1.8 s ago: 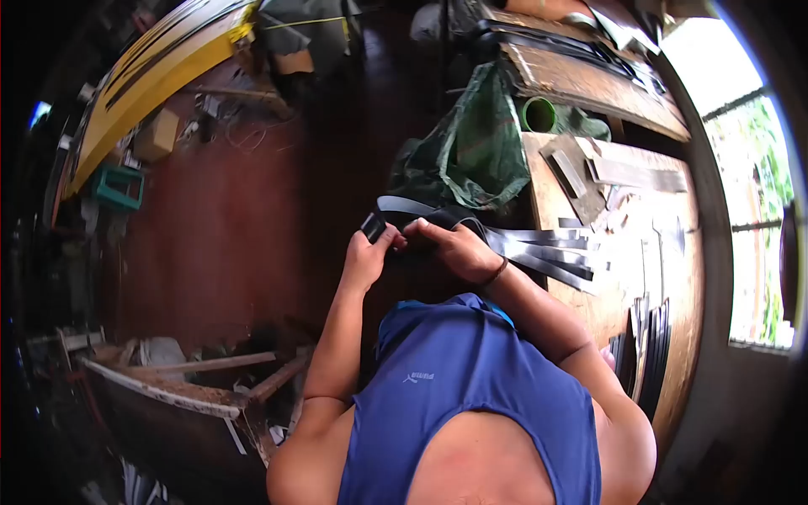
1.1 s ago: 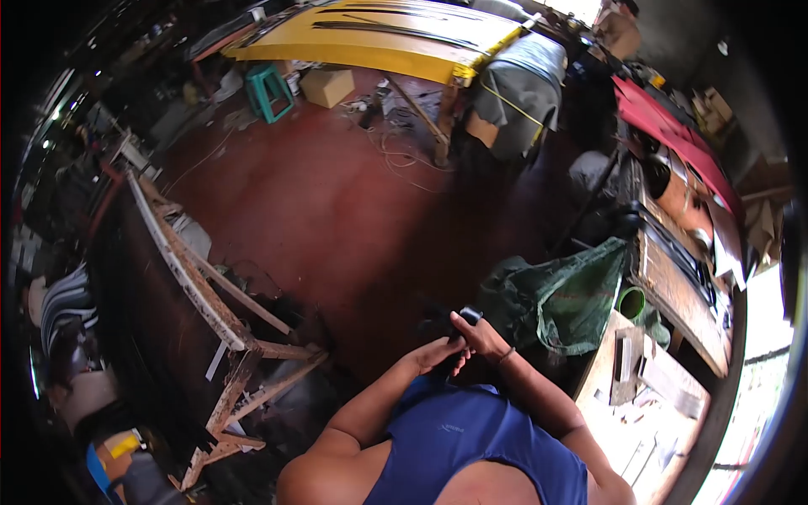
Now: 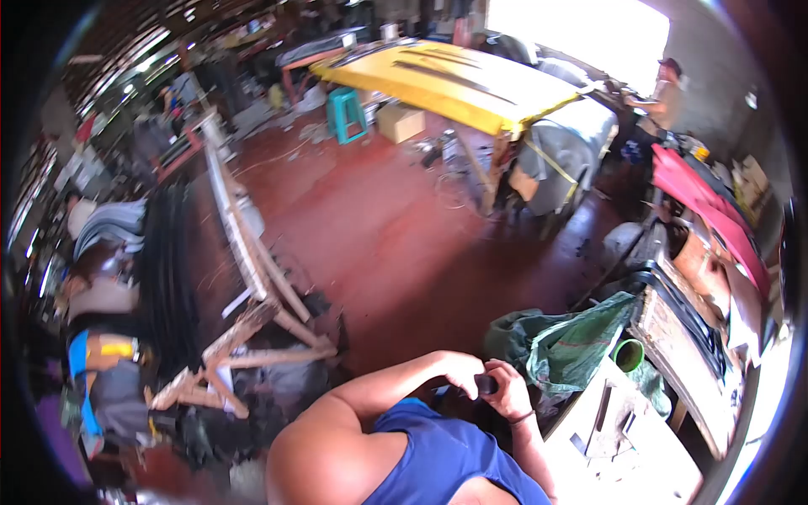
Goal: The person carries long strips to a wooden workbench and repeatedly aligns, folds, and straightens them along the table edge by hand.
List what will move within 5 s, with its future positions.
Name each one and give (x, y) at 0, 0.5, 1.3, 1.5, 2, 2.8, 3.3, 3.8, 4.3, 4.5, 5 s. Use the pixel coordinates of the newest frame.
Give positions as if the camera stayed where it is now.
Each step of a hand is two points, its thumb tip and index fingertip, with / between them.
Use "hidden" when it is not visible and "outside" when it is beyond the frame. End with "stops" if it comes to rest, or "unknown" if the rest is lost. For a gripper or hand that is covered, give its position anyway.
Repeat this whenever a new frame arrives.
bundle of long black strips: (485, 384) (456, 381) (387, 272) (377, 253) (351, 229) (328, 245) (255, 269) (244, 265) (254, 216) (230, 192) (207, 179)
left hand: (471, 400)/(470, 389) (447, 392)/(449, 381) (376, 278)/(372, 261) (363, 258)/(356, 241) (329, 256)/(321, 241) (313, 351)/(304, 356) (238, 350)/(229, 355) (219, 317)/(204, 315) (242, 293)/(225, 295) (208, 291)/(196, 286) (204, 267)/(197, 263)
right hand: (481, 389)/(488, 375) (453, 394)/(455, 377) (387, 286)/(386, 268) (379, 271)/(384, 261) (375, 225)/(369, 212) (363, 162)/(349, 158) (299, 183)/(286, 179) (285, 198)/(279, 197) (267, 161)/(259, 162) (250, 144)/(244, 144) (220, 122)/(214, 123)

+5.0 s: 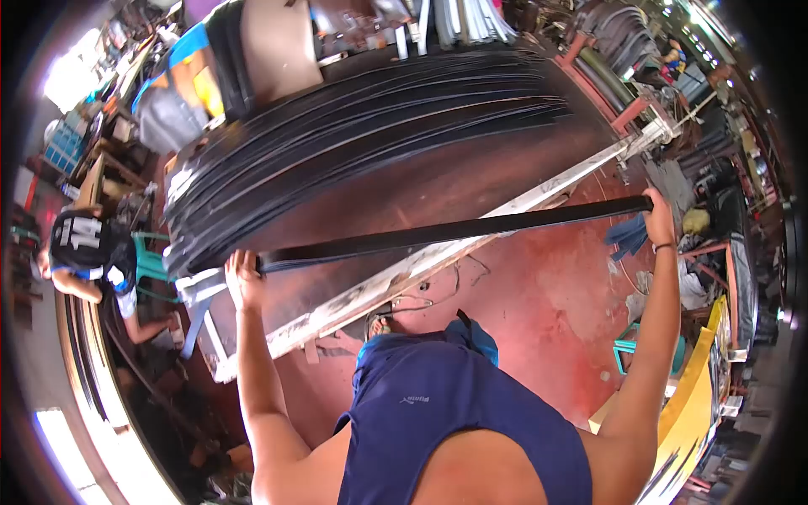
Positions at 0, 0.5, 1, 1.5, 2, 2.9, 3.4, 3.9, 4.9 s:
bundle of long black strips: (461, 230) (503, 138) (482, 171) (505, 152) (474, 176) (362, 235) (331, 237) (338, 238) (345, 234)
left hand: (257, 269)/(253, 260) (318, 236)/(308, 223) (348, 261)/(314, 249) (329, 276)/(314, 264) (336, 268)/(322, 256) (285, 289)/(266, 282) (231, 293)/(215, 289) (189, 299)/(188, 295) (301, 258)/(289, 240)
right hand: (647, 210)/(646, 193) (616, 115)/(612, 105) (579, 140)/(574, 127) (605, 111)/(601, 100) (596, 136)/(585, 119) (464, 187)/(455, 177) (461, 184)/(452, 176) (431, 208)/(414, 185) (436, 180)/(436, 181)

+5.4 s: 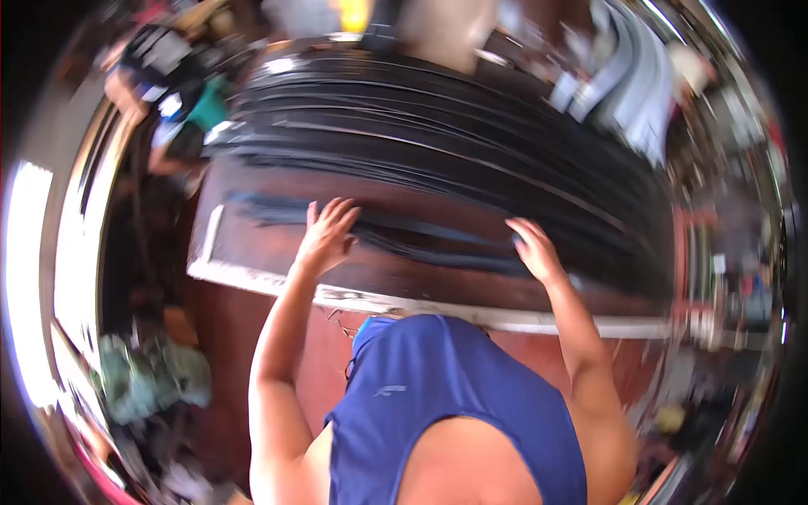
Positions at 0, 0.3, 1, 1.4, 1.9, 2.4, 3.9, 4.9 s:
bundle of long black strips: (432, 246) (469, 261) (529, 272) (553, 274) (561, 275) (586, 272) (379, 248) (374, 247)
left hand: (350, 239)/(356, 207) (386, 241)/(393, 221) (380, 233)/(384, 218) (375, 234)/(383, 219) (370, 238)/(379, 220) (373, 241)/(385, 223) (333, 250)/(342, 234) (340, 271)/(347, 249)
right hand: (520, 242)/(511, 221) (513, 239)/(522, 211) (569, 253)/(574, 246) (621, 251)/(617, 252) (648, 266)/(644, 266) (669, 261)/(671, 254) (418, 268)/(414, 241) (393, 259)/(387, 228)

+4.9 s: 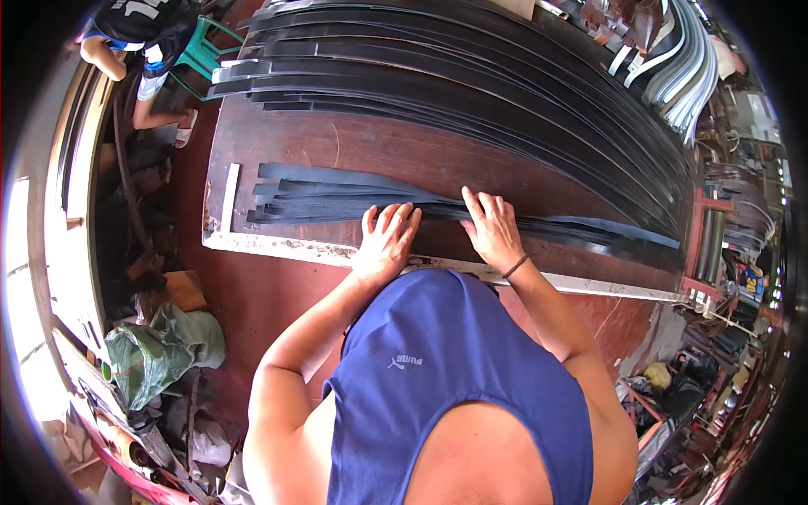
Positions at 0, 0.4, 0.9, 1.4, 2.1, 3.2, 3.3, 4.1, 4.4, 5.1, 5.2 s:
left hand: (406, 236)/(418, 211) (402, 221)/(411, 200) (398, 227)/(417, 201) (416, 234)/(425, 216) (416, 227)/(425, 212) (416, 216)/(425, 196) (420, 223)/(429, 197) (423, 204)/(427, 185) (427, 201)/(426, 187) (429, 203)/(428, 187) (429, 216)/(429, 191)
right hand: (466, 222)/(465, 189) (465, 225)/(462, 197) (468, 222)/(469, 199) (463, 230)/(463, 197) (466, 231)/(467, 216) (463, 228)/(469, 206) stops

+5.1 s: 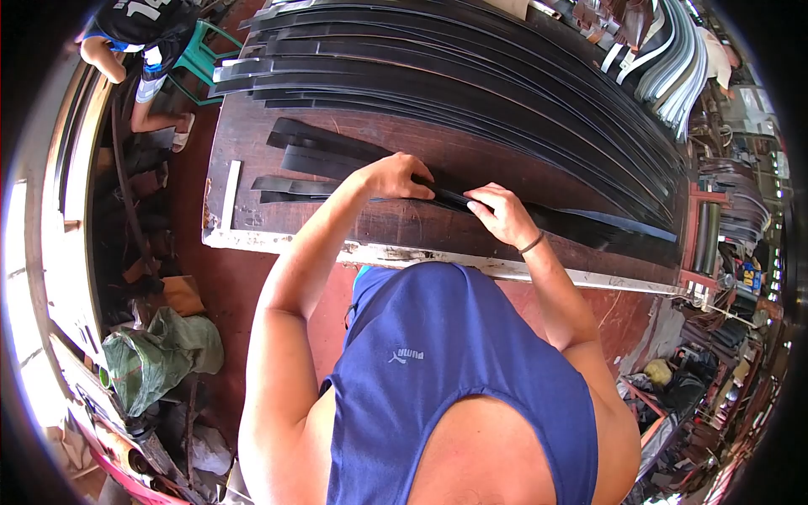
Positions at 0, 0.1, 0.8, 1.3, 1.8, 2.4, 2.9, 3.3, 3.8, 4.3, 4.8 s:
bundle of long black strips: (451, 198) (452, 197) (448, 208) (452, 208) (435, 217) (404, 198) (391, 200) stops
left hand: (431, 196)/(429, 182) (431, 208)/(430, 185) (421, 220)/(430, 206) (419, 224)/(432, 210) (409, 216)/(414, 203) (279, 210)/(243, 195) (301, 198)/(289, 191) (272, 196)/(257, 185) (276, 204)/(262, 197) (267, 206)/(268, 197) (277, 212)/(283, 199)
right hand: (470, 205)/(470, 195) (468, 210)/(469, 193) (467, 222)/(468, 213) (470, 200)/(470, 183) (469, 228)/(457, 207) (451, 219)/(448, 192) (396, 213)/(388, 180) (405, 215)/(395, 185) (401, 214)/(396, 197) (399, 212)/(400, 203) (416, 219)/(413, 205)

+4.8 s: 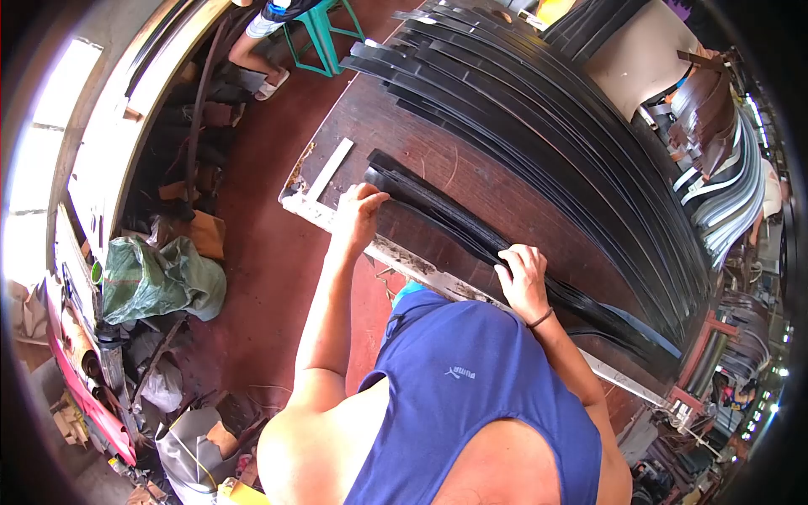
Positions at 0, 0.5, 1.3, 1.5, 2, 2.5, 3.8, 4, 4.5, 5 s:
left hand: (375, 207)/(386, 198) (433, 227)/(443, 207) (375, 193)/(372, 165) (379, 195)/(371, 167) (382, 198)/(374, 170) (386, 201)/(376, 176) (394, 195)/(384, 185) (387, 192)/(383, 174) (376, 183)/(371, 161) (395, 197)/(392, 169)

